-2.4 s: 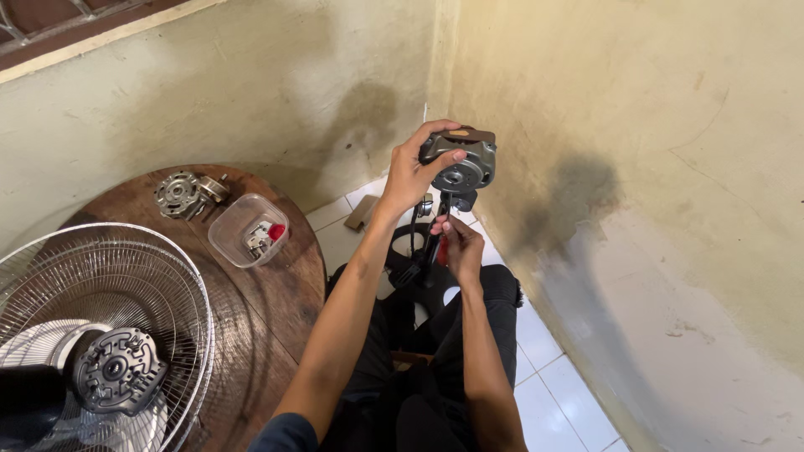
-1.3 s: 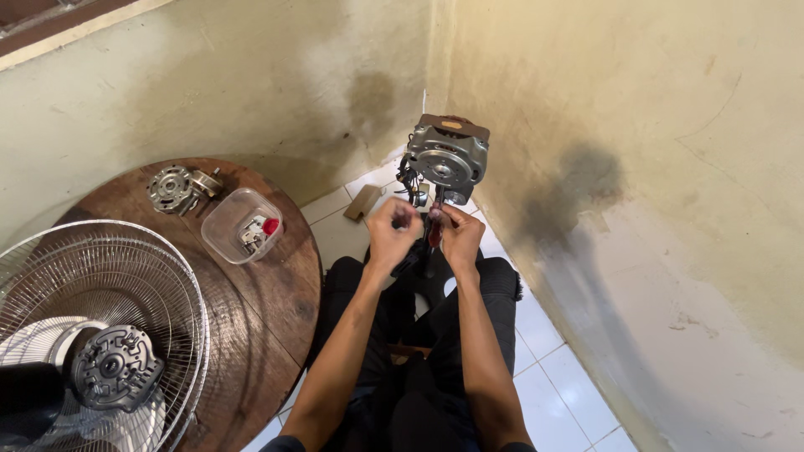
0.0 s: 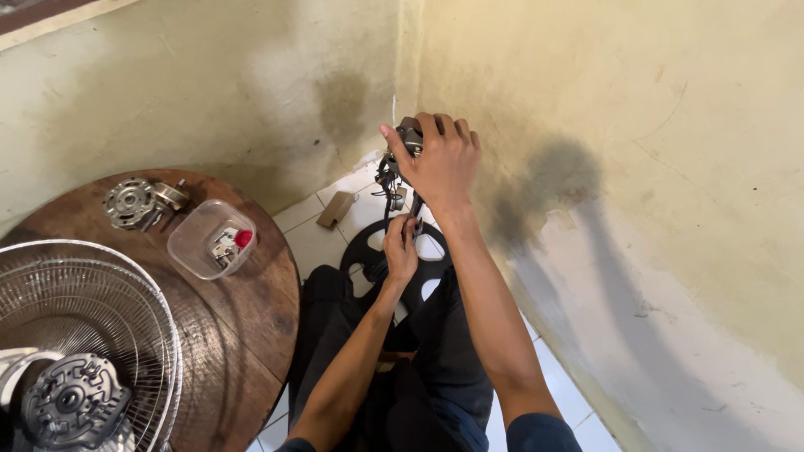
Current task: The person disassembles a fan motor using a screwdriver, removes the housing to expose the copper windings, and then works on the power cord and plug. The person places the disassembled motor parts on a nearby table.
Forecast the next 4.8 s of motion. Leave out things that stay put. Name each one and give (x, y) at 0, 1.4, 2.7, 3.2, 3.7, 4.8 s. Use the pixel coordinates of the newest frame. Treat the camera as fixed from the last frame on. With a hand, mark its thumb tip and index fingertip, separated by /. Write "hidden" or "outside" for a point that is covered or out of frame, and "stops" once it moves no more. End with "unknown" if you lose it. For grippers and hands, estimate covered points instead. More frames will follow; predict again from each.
red-handled screwdriver: (413, 231) (411, 240) (409, 251) (408, 241) (415, 233) (409, 251)

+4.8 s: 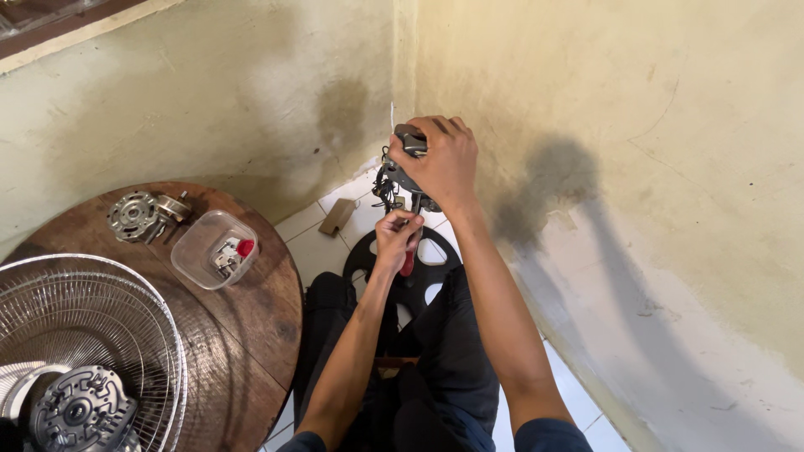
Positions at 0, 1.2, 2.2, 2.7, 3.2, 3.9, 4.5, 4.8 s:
red-handled screwdriver: (410, 255) (410, 237) (412, 257) (410, 249) (410, 245) (409, 253) (407, 235) (411, 233)
gray metal motor housing: (407, 156) (413, 155) (409, 156) (415, 165) (415, 165) (422, 169) stops
stator with copper windings: (404, 131) (408, 129) (406, 129) (421, 135) (421, 135) (428, 138) (430, 131) (430, 130)
left hand: (420, 219)/(414, 221) (413, 210)/(414, 211) (417, 216)/(422, 218) (417, 215)/(417, 210) (415, 215)/(413, 207) (425, 179)/(424, 133) (429, 174)/(425, 129) (428, 173)/(424, 129)
right hand: (396, 138)/(410, 130) (400, 136)/(414, 129) (397, 136)/(411, 129) (423, 150)/(457, 124) (399, 251)/(403, 243) (420, 253)/(399, 249) (401, 240)/(405, 232) (407, 237)/(399, 239)

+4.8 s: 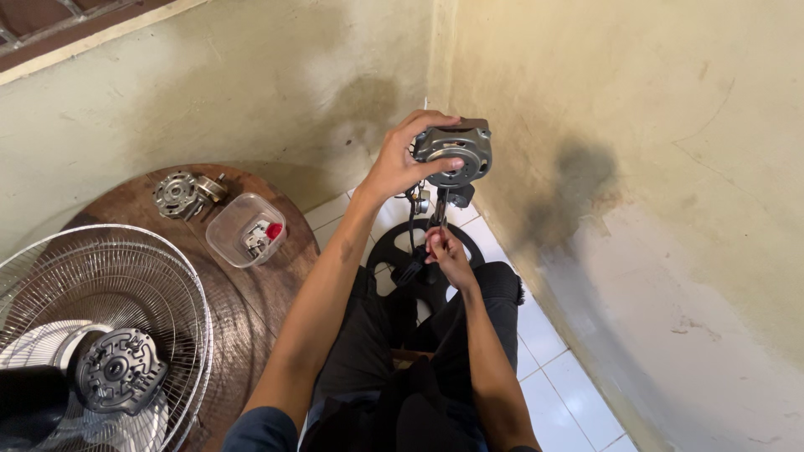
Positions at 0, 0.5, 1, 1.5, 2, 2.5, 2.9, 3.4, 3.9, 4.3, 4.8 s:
red-handled screwdriver: (437, 230) (443, 234) (442, 238) (437, 236) (437, 237) (441, 234) (445, 236) (440, 234) (440, 233) (435, 250) (434, 234)
right hand: (432, 233)/(425, 235) (435, 245)/(437, 239) (435, 253)/(435, 248) (423, 246)/(430, 238) (421, 253)/(436, 240) (432, 253)/(432, 236) (430, 243)/(436, 241) (431, 247)/(435, 242) (424, 235)/(437, 236) (429, 243)/(419, 237) (440, 234)/(427, 227)

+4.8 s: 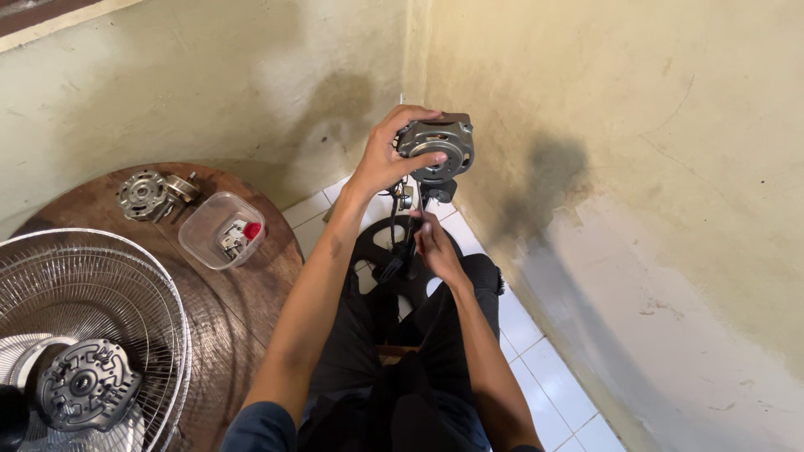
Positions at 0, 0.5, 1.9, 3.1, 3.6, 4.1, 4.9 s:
red-handled screwdriver: (421, 226) (435, 230) (430, 236) (435, 238) (432, 240) stops
right hand: (427, 226)/(414, 219) (433, 231)/(423, 230) (435, 213)/(420, 207) (436, 213)/(427, 214) (432, 210)/(426, 210) (426, 208)/(429, 209) (425, 207)/(430, 209)

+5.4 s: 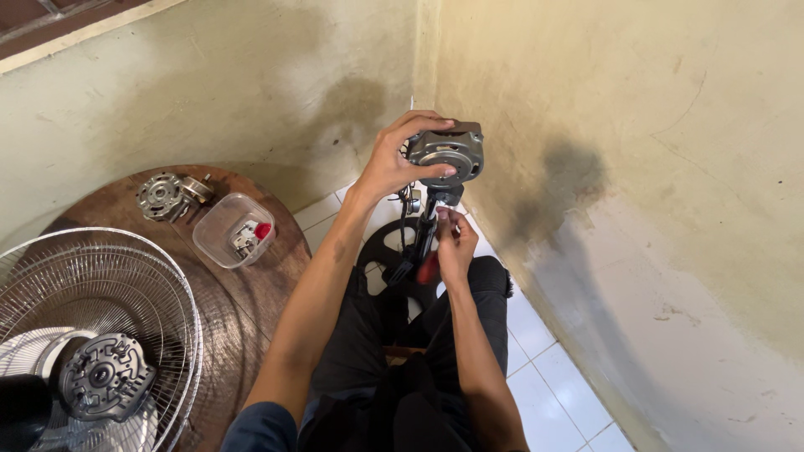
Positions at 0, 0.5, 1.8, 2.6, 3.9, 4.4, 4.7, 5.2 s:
red-handled screwdriver: (432, 259) (411, 252) (400, 247) (399, 247) (421, 260) (424, 257) (429, 259) (439, 260)
gray metal motor housing: (446, 158) (449, 163) (449, 162) (450, 162) (448, 162) (445, 165) (440, 172) (419, 176)
stator with copper windings: (457, 128) (460, 132) (460, 131) (461, 132) (458, 136) (429, 147) (419, 157) (387, 170)
left hand: (452, 172)/(450, 125) (454, 177)/(453, 129) (453, 176)/(452, 129) (453, 177)/(452, 129) (455, 179)/(451, 132) (447, 184)/(434, 128) (444, 187)/(419, 137) (421, 184)/(392, 147)
right hand: (441, 213)/(436, 213) (446, 190)/(437, 198) (444, 191)/(442, 197) (445, 190)/(439, 195) (462, 201)/(451, 203) (463, 196)/(454, 197) (463, 199)/(452, 200) (463, 201)/(454, 205)

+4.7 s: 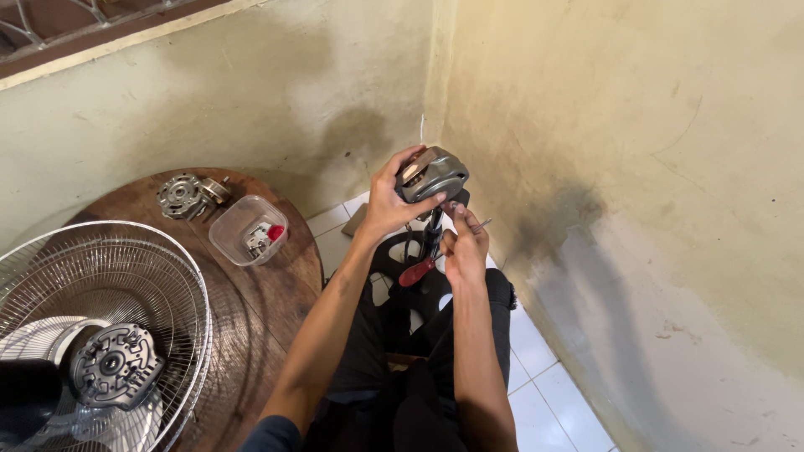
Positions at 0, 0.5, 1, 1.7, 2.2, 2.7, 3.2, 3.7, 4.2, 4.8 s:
red-handled screwdriver: (426, 264) (435, 265) (434, 273) (437, 272) (496, 247) (463, 259) (427, 272) (453, 274) (451, 263) (449, 251)
gray metal motor housing: (438, 180) (419, 183) (427, 200) (454, 231) (463, 248) (457, 247) (459, 243) (471, 236) (476, 230) (470, 218)
stator with copper windings: (420, 164) (388, 176) (407, 190) (441, 212) (452, 220) (450, 221) (450, 218) (433, 210) (424, 210) (402, 237)
left hand: (442, 194)/(420, 146) (420, 191)/(395, 154) (432, 212)/(398, 173) (451, 244)/(437, 200) (456, 257)/(455, 213) (457, 254)/(452, 207) (439, 230)/(440, 215) (415, 216)/(422, 208) (397, 215)/(409, 206) (382, 237)/(389, 234)
right hand: (461, 207)/(450, 208) (461, 209)/(452, 212) (445, 220)/(436, 221) (485, 233)/(477, 232) (474, 233)/(466, 226) (479, 233)/(447, 222) (463, 232)/(449, 224) (471, 240)/(466, 232) (477, 235)/(477, 228) (456, 222)/(469, 210)

